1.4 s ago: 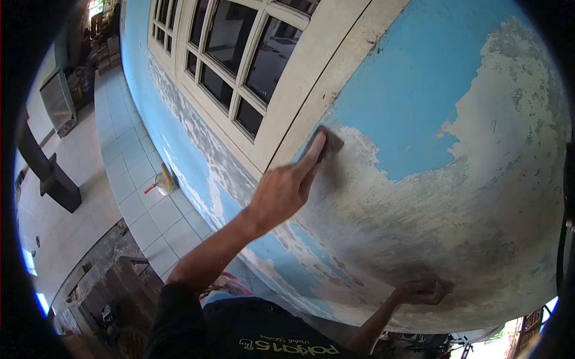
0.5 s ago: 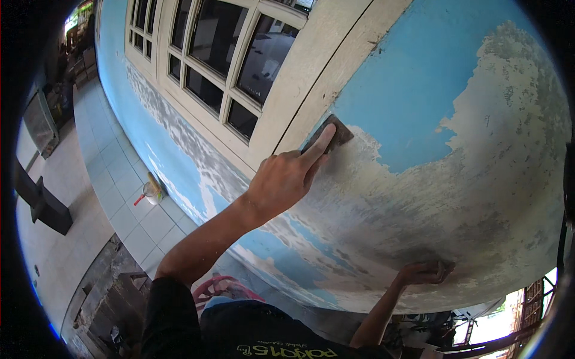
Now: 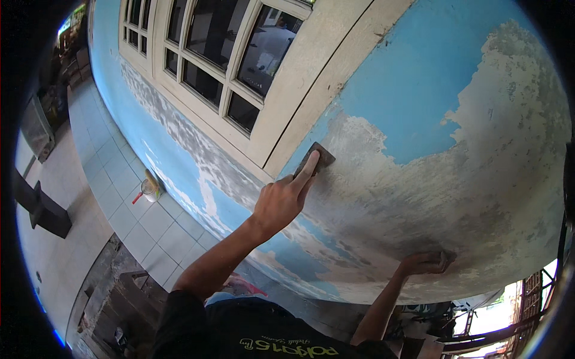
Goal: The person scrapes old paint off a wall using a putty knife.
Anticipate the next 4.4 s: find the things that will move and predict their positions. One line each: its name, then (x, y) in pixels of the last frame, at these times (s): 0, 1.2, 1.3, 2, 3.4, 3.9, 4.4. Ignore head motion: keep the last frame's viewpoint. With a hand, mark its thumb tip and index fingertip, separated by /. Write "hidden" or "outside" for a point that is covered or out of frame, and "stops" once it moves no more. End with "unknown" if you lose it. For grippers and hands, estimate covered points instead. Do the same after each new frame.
metal putty knife: (314, 162) (325, 169) (324, 170) (325, 159) (312, 164) (310, 175) (306, 154)
left hand: (314, 180)/(314, 149) (324, 176)/(318, 145) (325, 179)/(319, 150) (327, 175)/(320, 143) (315, 181)/(304, 152) (314, 189)/(304, 163) (312, 179)/(300, 150)

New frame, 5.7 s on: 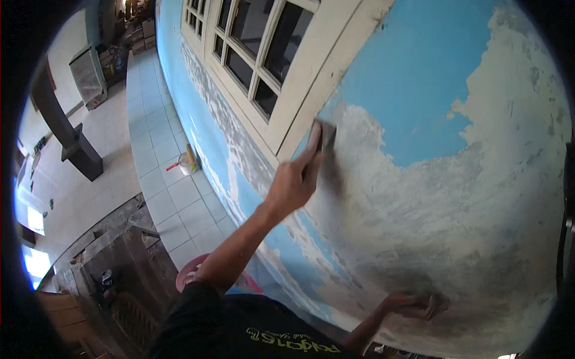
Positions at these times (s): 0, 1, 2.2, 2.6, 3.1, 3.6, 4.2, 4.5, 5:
metal putty knife: (320, 142) (328, 241) (300, 185) (302, 189) (296, 187) (302, 180) (308, 177) (303, 180) (298, 182)
left hand: (321, 163)/(316, 130) (312, 242)/(321, 214) (292, 188)/(294, 172) (301, 201)/(305, 174) (299, 202)/(302, 174) (300, 198)/(305, 171) (303, 196)/(309, 169) (300, 198)/(306, 171) (299, 199)/(305, 172)
right hand: (423, 293)/(433, 294) (311, 261)/(328, 248) (397, 247)/(431, 243) (418, 257)/(428, 257) (417, 263)/(429, 261) (417, 259)/(431, 259) (422, 262)/(434, 261) stops

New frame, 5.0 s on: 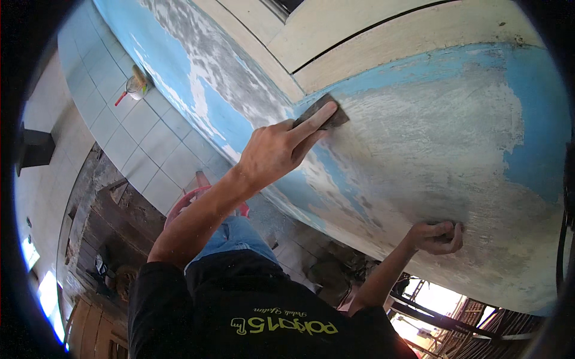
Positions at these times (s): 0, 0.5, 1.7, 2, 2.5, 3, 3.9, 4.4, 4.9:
metal putty knife: (319, 115) (327, 112) (322, 116) (333, 109) (330, 111) (349, 110) (373, 101) (336, 113) (372, 99)
left hand: (319, 137)/(333, 102) (323, 136)/(336, 101) (322, 138)/(336, 104) (328, 134)/(343, 99) (327, 135)/(340, 99) (341, 135)/(361, 98) (356, 133)/(377, 91) (337, 136)/(353, 98) (355, 129)/(378, 89)

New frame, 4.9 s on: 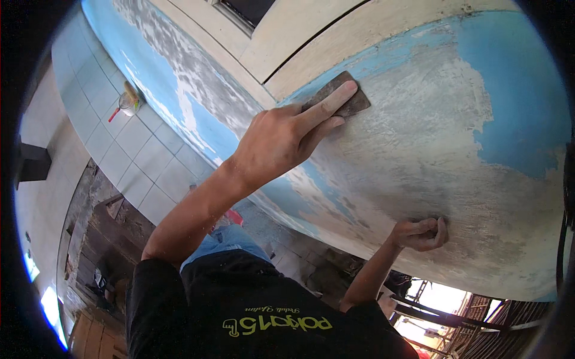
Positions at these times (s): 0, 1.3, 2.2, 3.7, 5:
metal putty knife: (337, 99) (311, 146) (353, 128) (333, 132) (345, 114)
left hand: (324, 129)/(341, 88) (305, 155)/(324, 145) unknown
right hand: (432, 220)/(441, 219) (317, 185)/(345, 150) (351, 161)/(363, 124) (334, 163)/(352, 125) (347, 150)/(361, 111)

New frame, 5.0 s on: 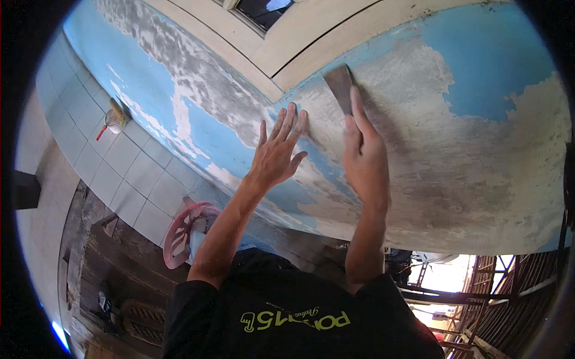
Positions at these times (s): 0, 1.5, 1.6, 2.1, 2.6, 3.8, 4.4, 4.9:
metal putty knife: (344, 96) (354, 95) (365, 109) (357, 95) (339, 97) (329, 103) (359, 107) (360, 99)
right hand: (350, 123)/(356, 93) (362, 131)/(370, 97) (364, 135)/(375, 101) (358, 131)/(370, 96) (345, 132)/(357, 97) (334, 135)/(344, 101) (357, 131)/(366, 99) (366, 132)/(375, 99)

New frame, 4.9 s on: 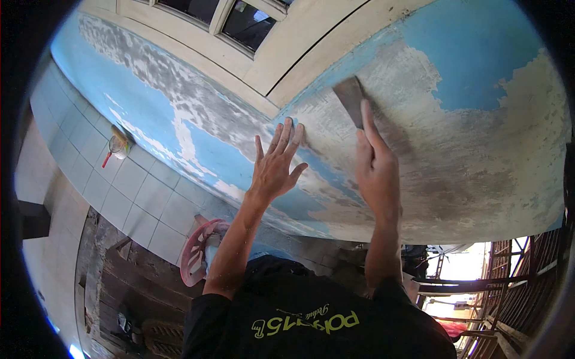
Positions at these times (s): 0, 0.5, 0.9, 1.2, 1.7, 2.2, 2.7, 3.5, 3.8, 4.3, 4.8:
metal putty knife: (354, 108) (355, 104) (354, 113) (349, 107) (361, 113) (350, 102) (373, 118) (352, 104) (383, 92) (376, 91) (372, 91)
right hand: (363, 139)/(369, 106) (362, 139)/(372, 104) (359, 138)/(368, 103) (357, 135)/(363, 101) (369, 139)/(372, 108) (362, 134)/(364, 104) (371, 149)/(383, 118) (360, 118)/(360, 123) (370, 112)/(371, 117) (364, 115)/(367, 118) (361, 116)/(363, 113)

